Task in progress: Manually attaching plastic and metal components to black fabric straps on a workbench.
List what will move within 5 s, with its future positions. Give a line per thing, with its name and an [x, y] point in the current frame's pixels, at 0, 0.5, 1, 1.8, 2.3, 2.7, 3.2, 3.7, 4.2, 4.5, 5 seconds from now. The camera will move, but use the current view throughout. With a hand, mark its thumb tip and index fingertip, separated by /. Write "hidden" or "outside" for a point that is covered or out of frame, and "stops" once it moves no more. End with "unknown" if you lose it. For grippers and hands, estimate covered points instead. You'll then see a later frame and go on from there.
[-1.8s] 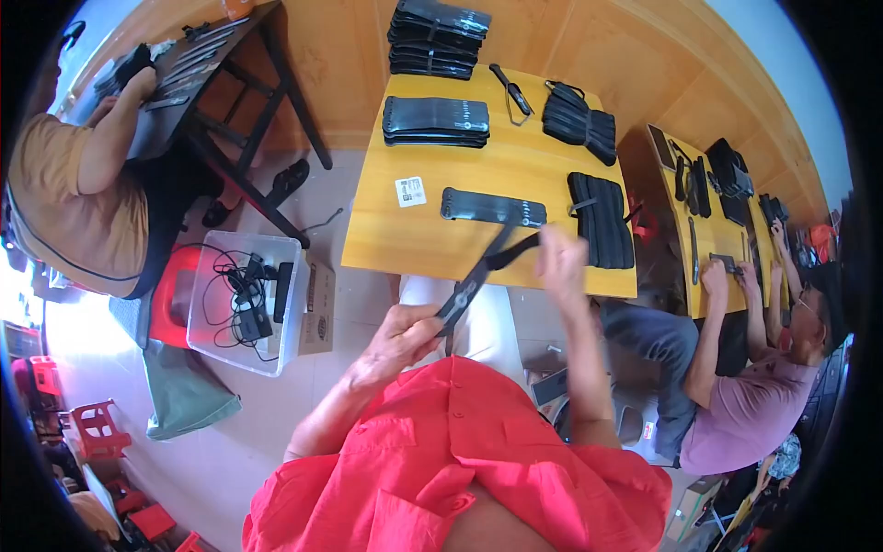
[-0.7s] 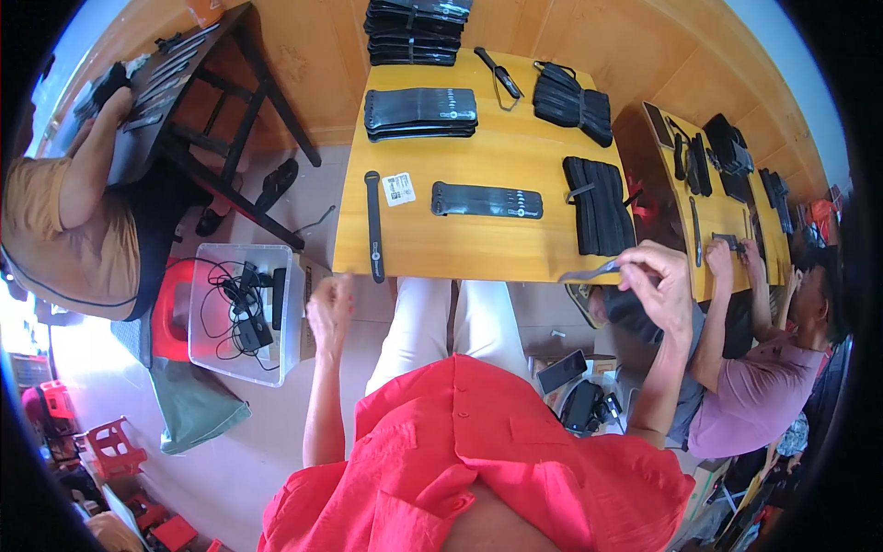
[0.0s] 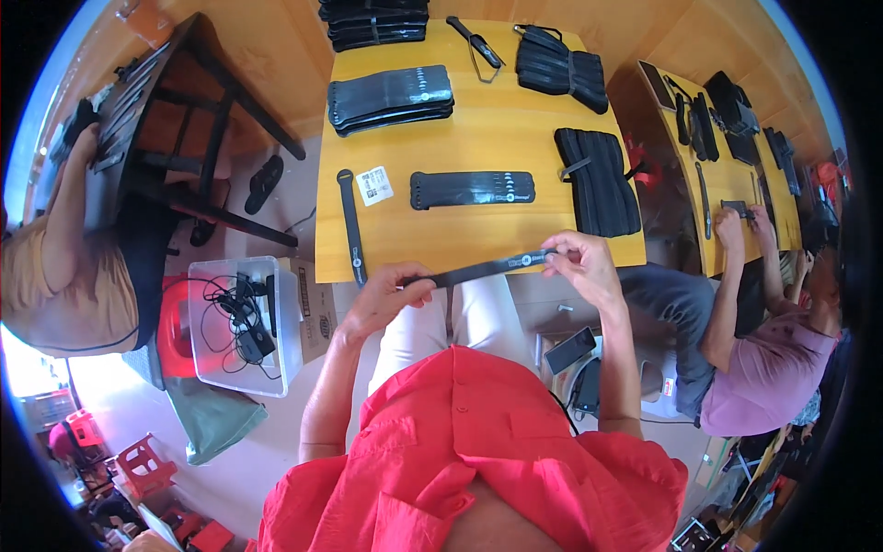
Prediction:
black hook-and-loop strap with white logo: [479, 269] [474, 216] [472, 205] stops
left hand: [432, 286]/[435, 287] [415, 220]/[413, 214] [413, 211]/[412, 205] [414, 207]/[410, 207] unknown
right hand: [549, 258]/[543, 246] [532, 218]/[533, 215] [533, 207]/[533, 203] [534, 205]/[536, 202] [532, 205]/[534, 205] [533, 205]/[533, 205] [533, 203]/[534, 205] [534, 201]/[534, 204] [484, 205]/[494, 175] [470, 211]/[486, 173] [444, 240]/[445, 207]

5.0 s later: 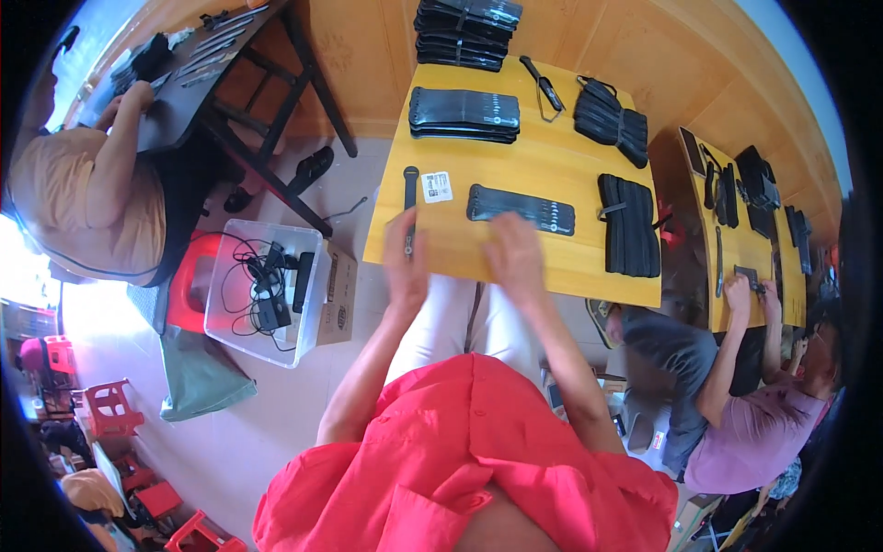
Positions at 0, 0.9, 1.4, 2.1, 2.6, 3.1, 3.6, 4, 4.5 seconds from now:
black hook-and-loop strap with white logo: hidden hidden hidden hidden hidden hidden hidden [566, 301] [649, 319]
black hook-and-loop strap with slotted end: [410, 208] [436, 225] [458, 221] [447, 220] [436, 226] [464, 227] [498, 254] [498, 316] [369, 251]
left hand: [425, 233]/[413, 211] [474, 265]/[486, 254] [499, 268]/[501, 261] [505, 268]/[495, 264] [503, 266]/[497, 257] [501, 284]/[482, 296] [496, 298]/[488, 330] [437, 337]/[413, 364] [316, 295]/[312, 324]
right hand: [490, 248]/[496, 219] [504, 291]/[505, 272] [523, 293]/[522, 283] [522, 290]/[523, 277] [523, 276]/[524, 272] [511, 281]/[510, 281] [499, 298]/[511, 305] [611, 274]/[604, 297] [691, 276]/[686, 300]

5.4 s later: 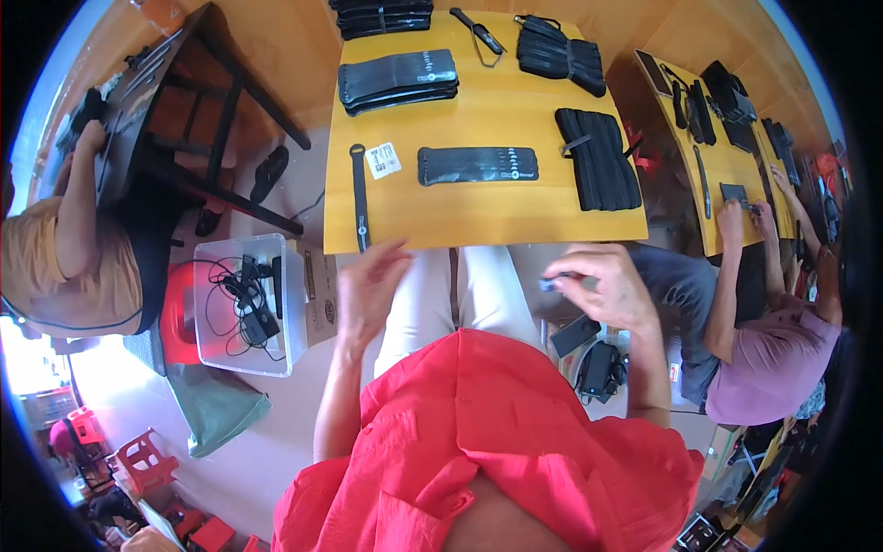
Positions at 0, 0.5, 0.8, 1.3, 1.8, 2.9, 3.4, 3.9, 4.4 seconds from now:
black hook-and-loop strap with white logo: [552, 286] [486, 233] [484, 216] [484, 186] [481, 178] stops
left hand: [410, 263]/[397, 235] [439, 252]/[444, 253] [426, 228]/[432, 229] [419, 193]/[419, 190] [418, 188]/[417, 186] stops
right hand: [563, 276]/[557, 268] [555, 221]/[552, 205] [545, 213]/[544, 203] [542, 190]/[541, 185] [538, 187]/[538, 182] stops

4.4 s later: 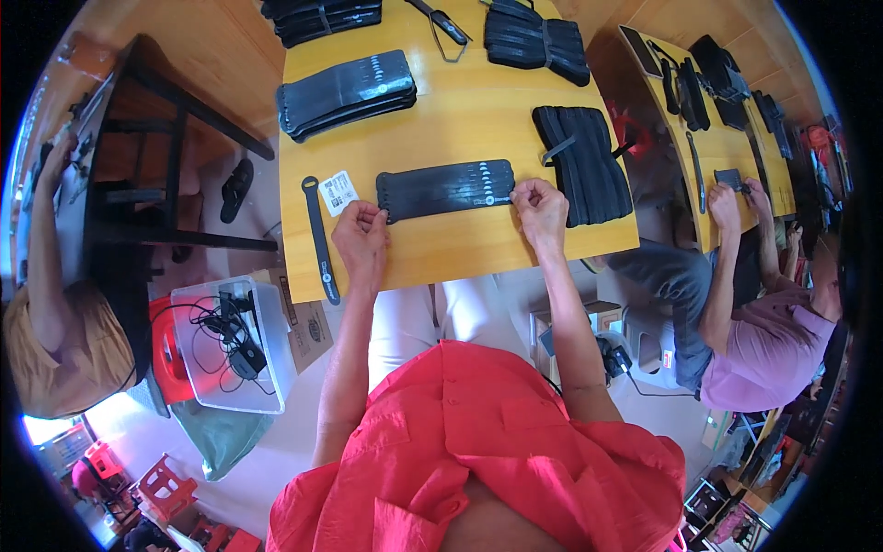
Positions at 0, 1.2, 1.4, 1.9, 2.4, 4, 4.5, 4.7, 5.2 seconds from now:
black hook-and-loop strap with slotted end: [319, 239] [319, 239] [319, 239] [333, 264] [319, 281] [300, 249] [295, 275] [297, 279] [332, 284]
left hand: [383, 212]/[378, 212] [423, 218]/[381, 179] [318, 285]/[313, 270] [338, 304]/[357, 289] [371, 312]/[383, 304] [383, 302]/[381, 297] [385, 322]/[388, 328] [381, 325]/[387, 329] [389, 336]/[397, 353]
right hand: [516, 194]/[517, 193] [487, 189]/[508, 155] [388, 275]/[377, 243] [365, 300]/[349, 286] [417, 334]/[403, 323] [410, 308]/[401, 308] [401, 322]/[396, 328] [402, 320]/[396, 324] [402, 328]/[404, 327]

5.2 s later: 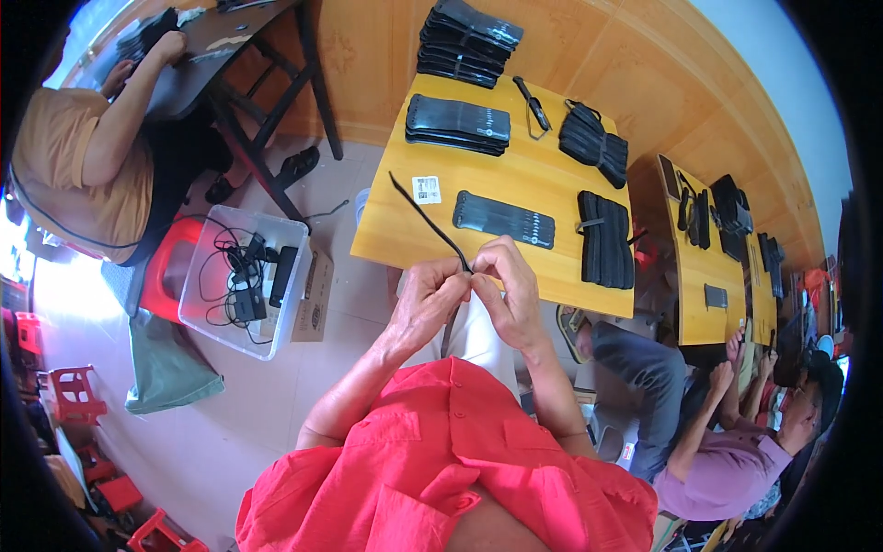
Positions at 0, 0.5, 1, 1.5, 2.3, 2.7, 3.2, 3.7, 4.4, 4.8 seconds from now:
black hook-and-loop strap with white logo: hidden [487, 278] [481, 277] [559, 256] [601, 286] [582, 297] [505, 306] [502, 271] [502, 242] [502, 243]
black hook-and-loop strap with slotted end: [432, 225] [472, 264] [463, 261] [424, 265] [407, 204] [411, 213] stops
left hand: [461, 277]/[458, 297] [472, 279]/[458, 310] [481, 279]/[469, 314] [334, 260]/[313, 285] [373, 227]/[385, 246] [381, 242]/[362, 267] [532, 318]/[531, 298] [457, 263]/[457, 266] [450, 231]/[450, 228] [449, 230]/[449, 227]
right hand: [479, 269]/[481, 269] [509, 267]/[489, 289] [484, 286]/[489, 302] [631, 242]/[624, 275] [644, 281]/[627, 279] [638, 290]/[627, 295] [552, 312]/[543, 297] [551, 282]/[549, 279] [554, 255]/[553, 254] [553, 255]/[554, 253]

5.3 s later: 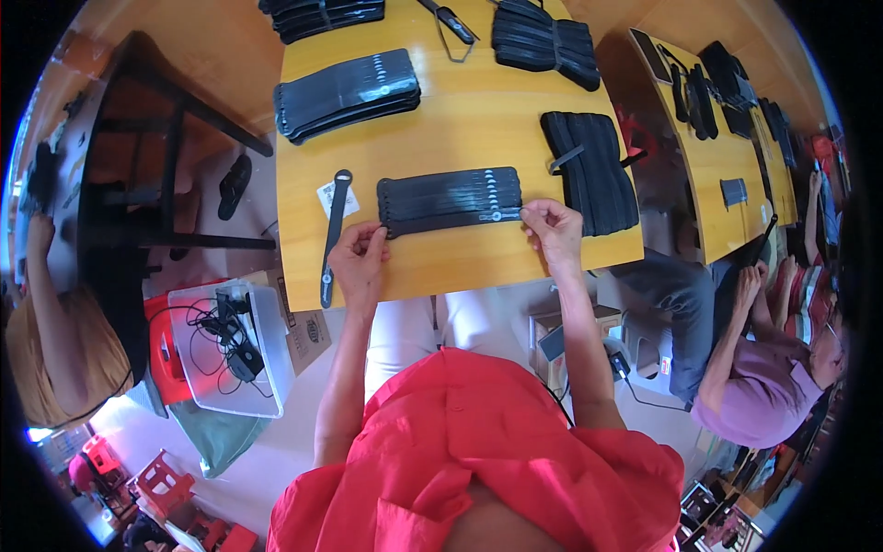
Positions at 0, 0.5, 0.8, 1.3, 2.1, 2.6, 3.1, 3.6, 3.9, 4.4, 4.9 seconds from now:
black hook-and-loop strap with slotted end: [333, 236] [333, 236] [333, 236] [333, 236] [333, 236] [333, 236] [333, 236] [333, 236] [332, 228] [343, 264] [418, 271]
left hand: [380, 229]/[379, 225] [381, 227]/[381, 226] [383, 226]/[380, 225] [383, 227]/[381, 225] [382, 226]/[380, 226] [373, 226]/[363, 210] [440, 204]/[416, 164] [384, 219]/[356, 189] [337, 243]/[317, 237] [375, 268]/[369, 259] [353, 271]/[353, 264]
right hand: [522, 211]/[523, 210] [522, 209]/[523, 210] [522, 208]/[523, 209] [522, 206]/[523, 209] [522, 207]/[524, 208] [543, 195]/[538, 193] unknown

